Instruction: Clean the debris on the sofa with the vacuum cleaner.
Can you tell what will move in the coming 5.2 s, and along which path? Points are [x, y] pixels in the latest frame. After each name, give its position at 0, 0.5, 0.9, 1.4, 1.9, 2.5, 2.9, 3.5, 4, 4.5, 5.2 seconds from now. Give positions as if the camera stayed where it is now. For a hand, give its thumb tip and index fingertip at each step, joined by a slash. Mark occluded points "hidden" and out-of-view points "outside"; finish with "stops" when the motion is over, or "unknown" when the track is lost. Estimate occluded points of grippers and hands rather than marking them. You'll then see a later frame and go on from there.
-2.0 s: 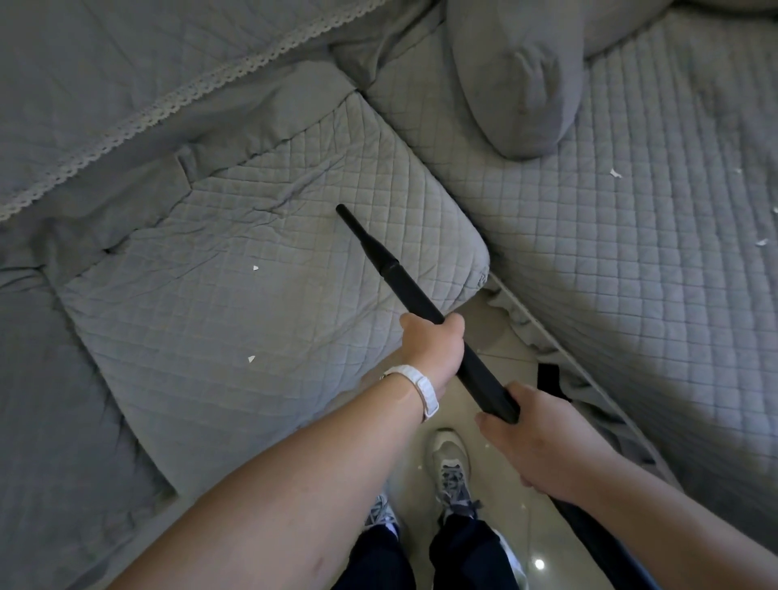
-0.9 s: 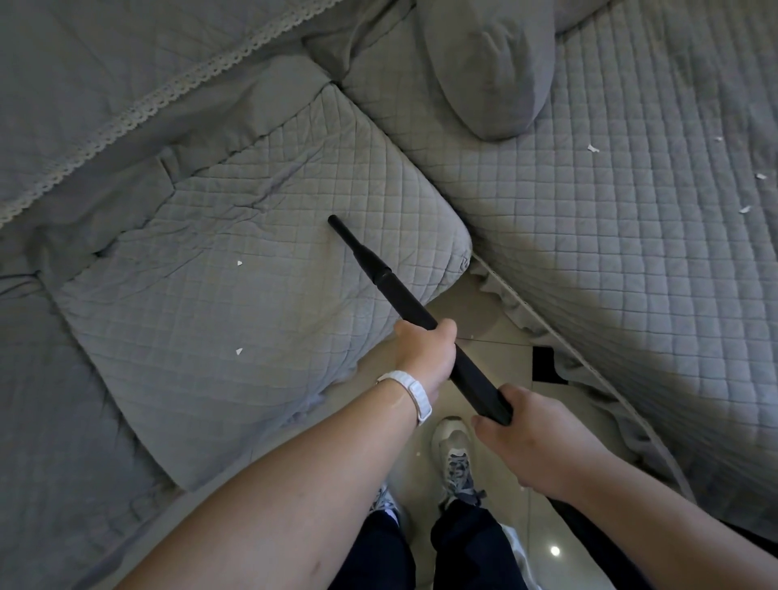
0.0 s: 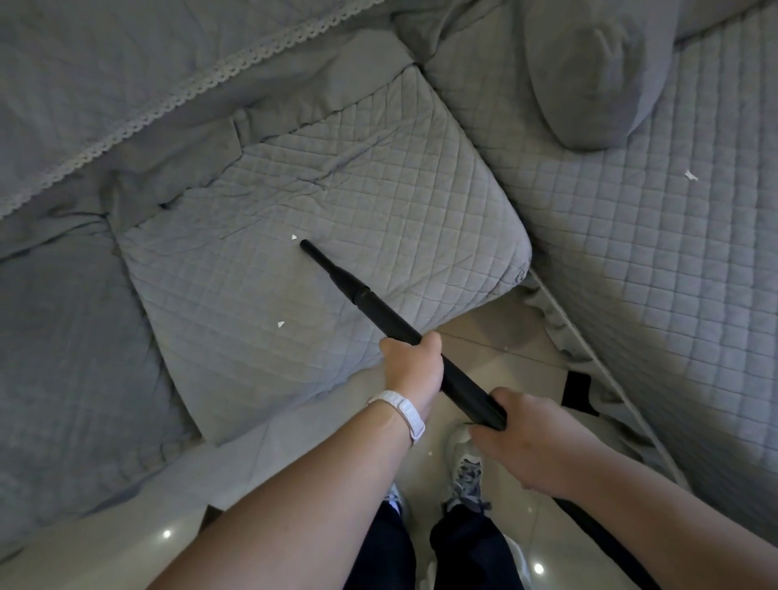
black vacuum wand with nozzle and hose: [401, 331] [393, 315] [397, 328] [421, 367] [411, 381] [418, 379] [427, 375] [478, 309] [580, 292] [756, 336] outside
left hand: [429, 337]/[412, 341] [418, 319]/[400, 325] [423, 331]/[406, 338] [459, 367]/[436, 375] [444, 379]/[423, 389] [453, 377]/[429, 385] [464, 372]/[439, 379] [512, 321]/[483, 322] [621, 325]/[585, 310] outside/[762, 366] outside
right hand: [471, 425]/[485, 429] [463, 399]/[474, 399] [483, 407]/[498, 404] [534, 451]/[551, 442] [531, 462]/[542, 453] [528, 461]/[540, 451] [534, 461]/[545, 452] [566, 433]/[584, 431] [630, 462]/[659, 470] [746, 513]/[772, 537] outside

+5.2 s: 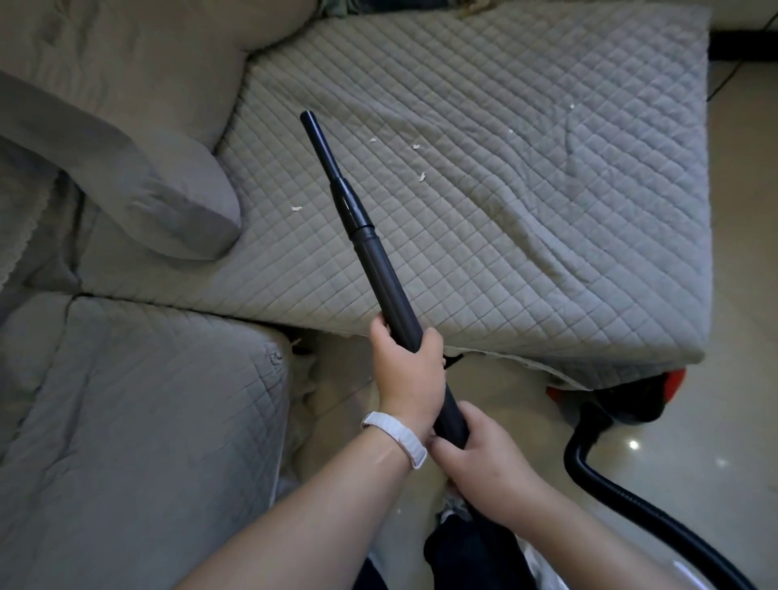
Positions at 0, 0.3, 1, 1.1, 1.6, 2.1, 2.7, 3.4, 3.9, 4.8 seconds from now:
black vacuum wand with nozzle and hose: [385, 286] [360, 297] [302, 318] [303, 329] [312, 334] [319, 323] [405, 310] [432, 285] [442, 258] [397, 223]
left hand: [429, 329]/[412, 314] [401, 340]/[386, 326] [328, 358]/[318, 351] [327, 368]/[318, 361] [333, 365]/[323, 361] [340, 355]/[332, 350] [419, 342]/[409, 336] [446, 315]/[436, 311] [457, 283]/[447, 283] [414, 252]/[407, 252]
right hand: [428, 439]/[439, 438] [400, 439]/[419, 444] [314, 447]/[329, 455] [310, 456]/[325, 465] [312, 444]/[327, 454] [316, 432]/[330, 442] [382, 416]/[393, 429] [420, 384]/[431, 397] [441, 349]/[451, 359] [393, 313]/[405, 324]

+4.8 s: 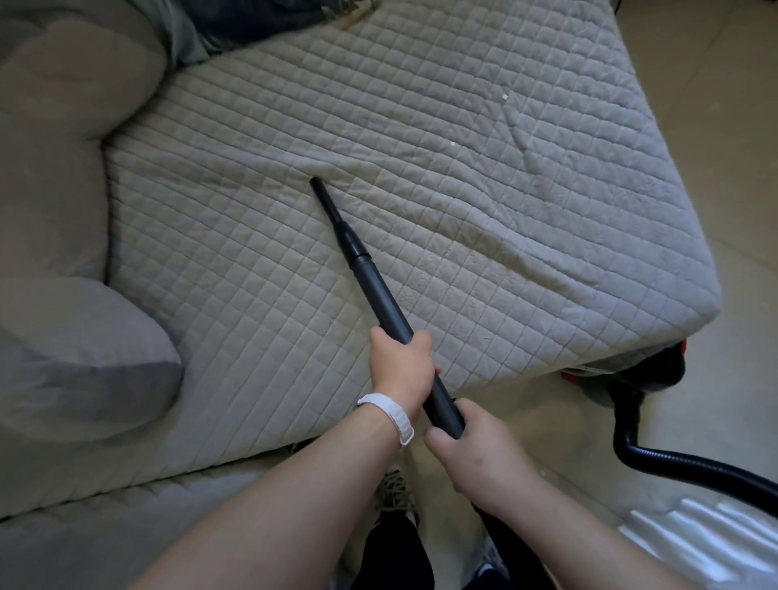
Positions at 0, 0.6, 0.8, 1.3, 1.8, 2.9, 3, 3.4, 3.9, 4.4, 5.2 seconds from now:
black vacuum wand with nozzle and hose: [385, 309] [470, 273] [491, 291] [515, 289] [560, 266] [599, 201] [599, 193] [582, 95] [621, 9] outside hidden
left hand: [417, 333]/[407, 335] [498, 309]/[481, 308] [515, 325]/[498, 324] [539, 320]/[525, 316] [578, 299]/[563, 296] [614, 234]/[595, 233] [613, 228]/[595, 227] [612, 143]/[593, 144] [670, 73]/[634, 80] outside unknown
right hand: [432, 430]/[450, 437] [485, 411]/[502, 424] [502, 424]/[519, 440] [534, 416]/[553, 431] [591, 388]/[610, 403] [631, 311]/[644, 327] [632, 304]/[645, 320] [639, 237]/[641, 253] outside/[766, 189] outside unknown

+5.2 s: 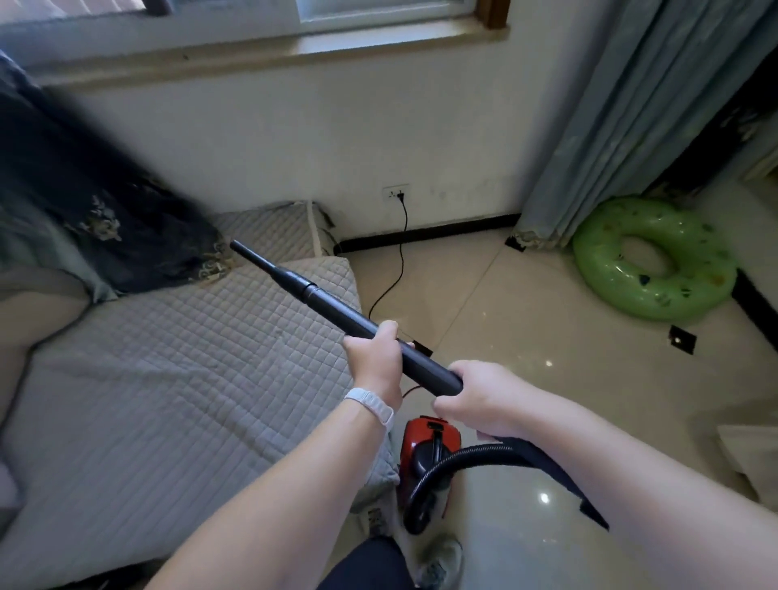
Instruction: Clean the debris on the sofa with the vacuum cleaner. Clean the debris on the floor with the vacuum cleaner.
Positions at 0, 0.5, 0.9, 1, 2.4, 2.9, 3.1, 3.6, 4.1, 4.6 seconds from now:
black vacuum wand with nozzle and hose: [349, 320] [278, 279] [264, 311] [274, 328] outside outside outside outside [397, 586] [405, 580]
left hand: [393, 325]/[374, 330] [322, 277]/[307, 286] [304, 292]/[289, 309] [313, 304]/[298, 322] outside [392, 587]/[393, 589] [393, 583]/[394, 588] [393, 572]/[393, 580] [403, 567]/[397, 581] [412, 561]/[404, 573]
right hand: [437, 401]/[443, 396] [372, 322]/[376, 318] [374, 318]/[374, 314] [387, 326]/[386, 322] outside [442, 589]/[438, 575] [439, 584]/[435, 572] [433, 568]/[435, 560] [442, 559]/[443, 550] [448, 555]/[449, 545]

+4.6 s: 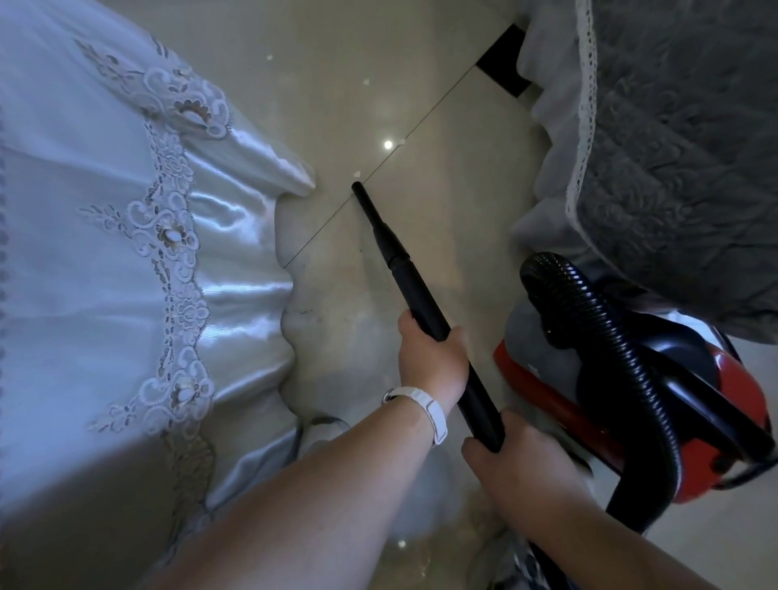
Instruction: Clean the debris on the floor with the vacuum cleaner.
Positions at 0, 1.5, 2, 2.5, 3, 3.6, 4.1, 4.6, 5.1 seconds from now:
black vacuum wand with nozzle and hose: [425, 311] [448, 255] [391, 201] [384, 138] [399, 135] [337, 98] [289, 61] [369, 4] outside
left hand: [455, 332]/[430, 311] [480, 275]/[461, 268] [427, 231]/[406, 224] [413, 175]/[399, 177] [427, 170]/[411, 175] [372, 131]/[360, 146] [325, 94]/[312, 108] [398, 43]/[385, 57] [483, 5]/[468, 15]
right hand: [473, 433]/[492, 443] [471, 375]/[482, 385] [411, 316]/[429, 326] [382, 249]/[399, 263] [409, 232]/[423, 245] [362, 177]/[379, 192] [314, 130]/[330, 135] [385, 83]/[398, 88] [458, 49]/[466, 66]

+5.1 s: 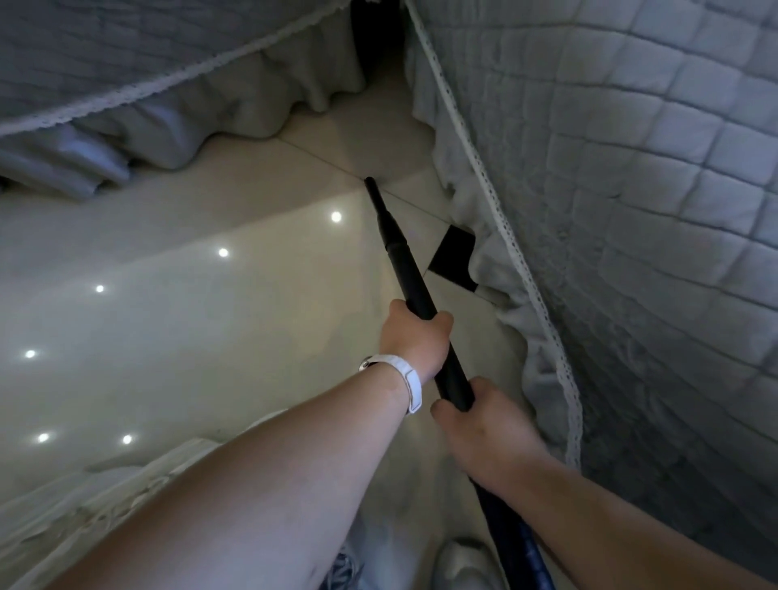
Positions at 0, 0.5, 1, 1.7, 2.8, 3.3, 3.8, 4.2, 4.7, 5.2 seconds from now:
black vacuum wand with nozzle and hose: [417, 294] [417, 285] [439, 257] hidden hidden hidden hidden hidden outside outside
left hand: [442, 312]/[428, 313] [443, 303]/[429, 307] [475, 289]/[453, 285] unknown
right hand: [439, 398]/[452, 410] [439, 394]/[454, 406] [483, 428]/[498, 437] unknown

